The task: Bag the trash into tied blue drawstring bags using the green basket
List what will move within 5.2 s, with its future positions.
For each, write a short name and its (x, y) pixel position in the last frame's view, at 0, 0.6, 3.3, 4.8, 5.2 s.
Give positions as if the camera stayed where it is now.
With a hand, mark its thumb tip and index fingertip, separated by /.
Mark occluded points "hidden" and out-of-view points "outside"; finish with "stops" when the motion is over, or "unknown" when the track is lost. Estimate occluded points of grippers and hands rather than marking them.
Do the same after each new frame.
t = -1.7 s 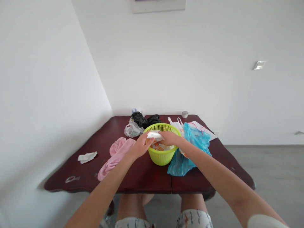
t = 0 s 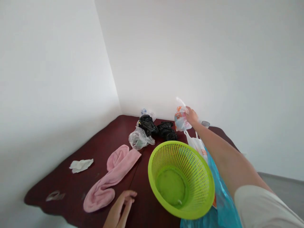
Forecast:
white and orange tied plastic bag: (182, 119) (181, 131) stops
pink towel: (113, 175) (113, 175) (166, 166) hidden (183, 192)
green plastic basket: (181, 179) (181, 179) (181, 192) (179, 191) (180, 188)
left hand: (131, 200)/(134, 196) (125, 192)/(126, 188) (154, 177)/(158, 158) (153, 173)/(158, 156) (152, 171)/(158, 156)
right hand: (185, 113)/(186, 108) (178, 124)/(180, 118) (163, 188)/(164, 188) unknown

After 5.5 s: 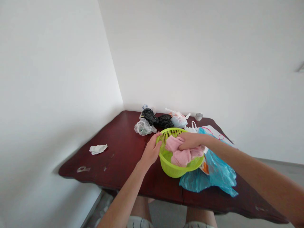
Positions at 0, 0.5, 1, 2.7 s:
pink towel: (182, 151) (157, 119) (124, 152) (123, 172)
blue bag with red drawstring: (216, 157) (216, 157) (216, 157) (230, 113)
green plastic basket: (180, 153) (182, 160) stops
left hand: (160, 141)/(162, 135) (143, 152)/(127, 136) (120, 160)/(126, 148) (162, 96)/(162, 99)
right hand: (181, 148)/(179, 148) (159, 116)/(162, 110) (124, 192)/(124, 165) (274, 55)/(277, 60)

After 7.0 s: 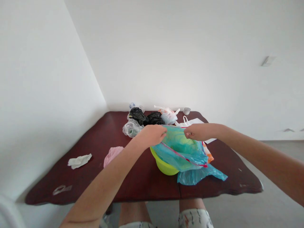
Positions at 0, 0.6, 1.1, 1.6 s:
blue bag with red drawstring: (180, 149) (179, 149) (173, 147) (175, 145)
left hand: (165, 134)/(165, 134) (158, 147)/(160, 135) (151, 156)/(145, 156) (161, 157)/(157, 142)
right hand: (188, 134)/(191, 137) (202, 150)/(197, 142) (198, 165)/(196, 164) (195, 160)/(195, 161)

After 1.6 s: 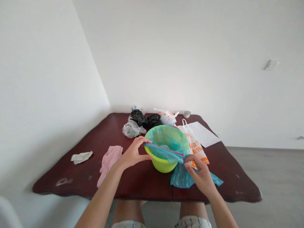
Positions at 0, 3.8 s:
left hand: (153, 157)/(151, 143) (143, 132)/(137, 127)
right hand: (185, 162)/(186, 163) (221, 156)/(217, 159)

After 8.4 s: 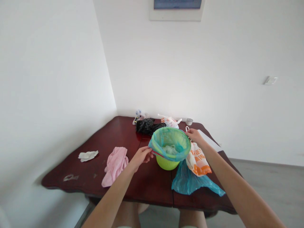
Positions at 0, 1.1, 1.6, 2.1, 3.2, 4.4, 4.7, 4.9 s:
blue bag with red drawstring: (170, 144) (168, 152) (169, 152) (170, 150) (173, 148) (175, 144) (176, 144) (177, 145)
left hand: (155, 149)/(152, 154) (155, 165)/(156, 160) (155, 163)/(153, 163) (158, 159)/(156, 158) (165, 162)/(162, 154) (153, 135)/(158, 135) (159, 142)/(162, 139) (165, 150)/(169, 148)
right hand: (183, 132)/(186, 135) (188, 164)/(188, 166) (186, 163)/(188, 167) (190, 157)/(193, 165) (191, 162)/(192, 165) (194, 144)/(197, 145) (197, 146)/(199, 146) (198, 148)/(200, 148)

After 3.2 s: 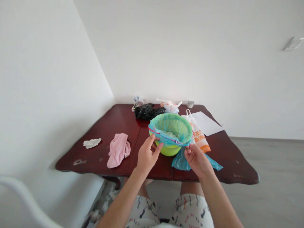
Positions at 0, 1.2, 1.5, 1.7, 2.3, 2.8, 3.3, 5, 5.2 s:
blue bag with red drawstring: (171, 131) (172, 127) (173, 127) (175, 127) (177, 129) (175, 131) (172, 128) (171, 138) (170, 139)
left hand: (163, 145)/(159, 138) (148, 119)/(154, 119) (155, 126)/(158, 123) (162, 134)/(166, 131) (160, 137)/(162, 134) (165, 139)/(164, 140) (143, 119)/(144, 119) (179, 137)/(182, 128) (181, 126)/(176, 129)
right hand: (189, 144)/(191, 146) (192, 126)/(196, 127) (195, 127)/(198, 128) (196, 129)/(199, 129) (203, 140)/(204, 140) (190, 128)/(197, 138) (209, 119)/(206, 124) (173, 120)/(174, 127) (173, 117)/(174, 122)

